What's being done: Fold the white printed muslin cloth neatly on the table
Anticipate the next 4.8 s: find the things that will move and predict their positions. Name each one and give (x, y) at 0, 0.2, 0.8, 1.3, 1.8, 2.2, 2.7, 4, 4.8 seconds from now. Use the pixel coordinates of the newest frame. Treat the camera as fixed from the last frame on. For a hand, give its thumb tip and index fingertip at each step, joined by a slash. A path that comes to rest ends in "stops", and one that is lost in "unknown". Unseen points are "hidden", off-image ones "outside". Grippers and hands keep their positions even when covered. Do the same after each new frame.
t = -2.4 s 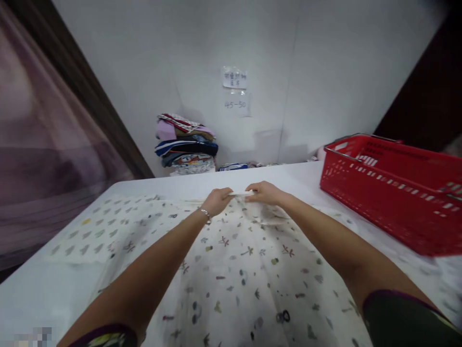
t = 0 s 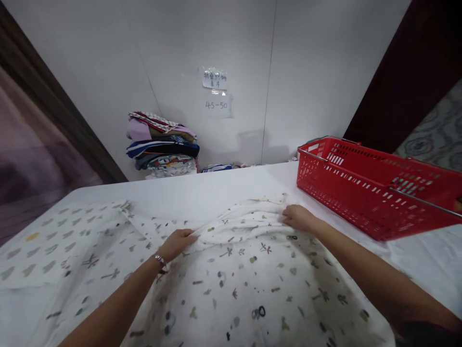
white printed muslin cloth: (235, 284) (236, 285) (235, 288) (238, 285) (237, 284) (238, 284) (240, 274) (238, 267) (238, 269)
left hand: (196, 238)/(192, 244) (196, 237)/(193, 244) (196, 238)/(198, 240) (196, 237)/(196, 236) (197, 237)/(198, 240) (196, 236)/(197, 242) (196, 231)/(196, 235) (196, 231)/(196, 236) (198, 224)/(197, 231)
right hand: (286, 222)/(285, 221) (291, 233)/(291, 236) (283, 188)/(283, 192) (300, 227)/(300, 226) (293, 208)/(291, 205) (283, 189)/(283, 189) (294, 198)/(290, 194) (271, 189)/(270, 189) (288, 166)/(290, 167)

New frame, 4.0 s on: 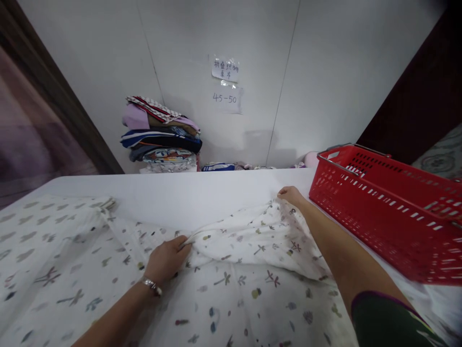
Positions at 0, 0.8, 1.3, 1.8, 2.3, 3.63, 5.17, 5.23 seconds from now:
white printed muslin cloth: (235, 294) (236, 302) (235, 336) outside outside outside (244, 286) (241, 281)
left hand: (188, 245)/(188, 249) (191, 236)/(190, 244) (194, 233)/(190, 239) (204, 236)/(204, 240) (219, 267)/(227, 236) (274, 304)/(271, 301) (179, 225)/(188, 216) (173, 222)/(182, 215)
right hand: (278, 197)/(278, 197) (304, 175)/(306, 177) (379, 166)/(383, 164) outside unknown

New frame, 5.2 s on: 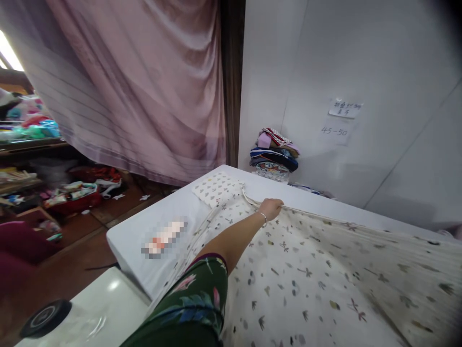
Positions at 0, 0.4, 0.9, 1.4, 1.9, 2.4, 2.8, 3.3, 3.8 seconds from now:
white printed muslin cloth: (318, 280) (321, 273) (319, 274) (311, 270) (307, 268) (305, 269) (301, 269) (301, 269) (278, 261)
left hand: (279, 208)/(283, 206) (263, 194)/(265, 194) (264, 192)/(263, 193) (263, 194)/(262, 194) (282, 203)/(283, 203) (287, 200)/(286, 201) (287, 200)/(287, 200) (286, 202)/(285, 200) (254, 201)/(249, 195)

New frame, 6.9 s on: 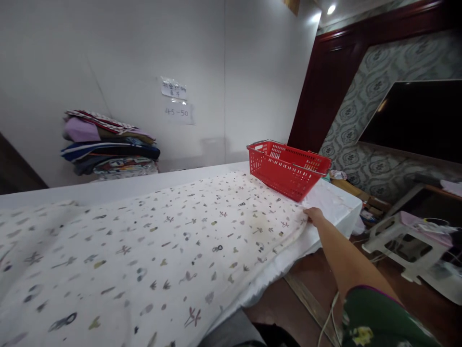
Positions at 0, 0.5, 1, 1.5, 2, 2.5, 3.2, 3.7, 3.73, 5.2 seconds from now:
white printed muslin cloth: (170, 246) (182, 253) (189, 258) (180, 260) (180, 253) (180, 251) (180, 252) (192, 246) stops
right hand: (304, 208)/(306, 209) (317, 210)/(316, 212) (252, 230)/(248, 217) (223, 267)/(213, 253) (163, 323)/(149, 321) (166, 321)/(152, 319) (162, 322)/(148, 321) outside outside (153, 316)/(147, 301)

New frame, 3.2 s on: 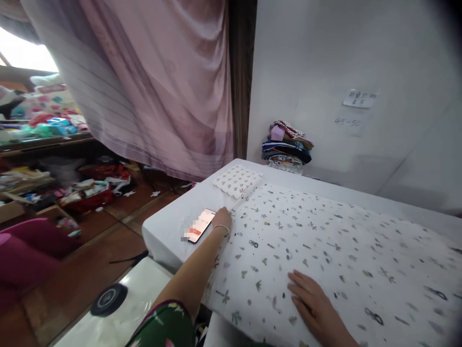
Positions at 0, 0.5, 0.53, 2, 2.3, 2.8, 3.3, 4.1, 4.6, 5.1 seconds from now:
white printed muslin cloth: (325, 260) (338, 267) (335, 266) (340, 267) (367, 285) (342, 266) (337, 264) (342, 259) (391, 283) (448, 301)
left hand: (229, 212)/(229, 214) (231, 209)/(229, 214) (231, 209)/(230, 214) (234, 235)/(228, 234) (251, 237)/(245, 237) (236, 243)/(233, 243) (244, 206)/(239, 203) (252, 193)/(249, 191) (294, 169)/(293, 168) (364, 201)/(364, 203)
right hand: (297, 300)/(288, 286) (278, 314)/(273, 280) (278, 314)/(273, 280) (310, 298)/(301, 277) (235, 284)/(243, 243) (234, 277)/(229, 250) (227, 275)/(218, 257) (236, 274)/(235, 276) (363, 289)/(356, 275) outside

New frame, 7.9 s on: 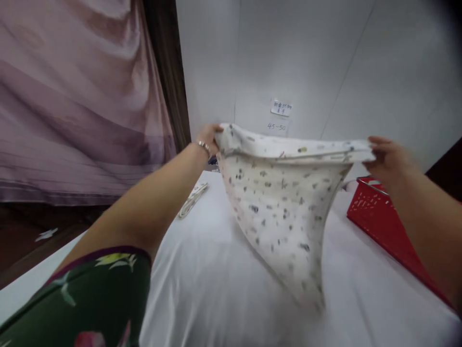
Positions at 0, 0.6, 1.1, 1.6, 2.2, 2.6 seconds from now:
white printed muslin cloth: (285, 202) (243, 220) (238, 245) stops
right hand: (374, 146)/(370, 139) (314, 249)/(312, 246) (310, 303)/(306, 291) (328, 305)/(323, 293) (318, 319)/(316, 294) (320, 322)/(316, 296)

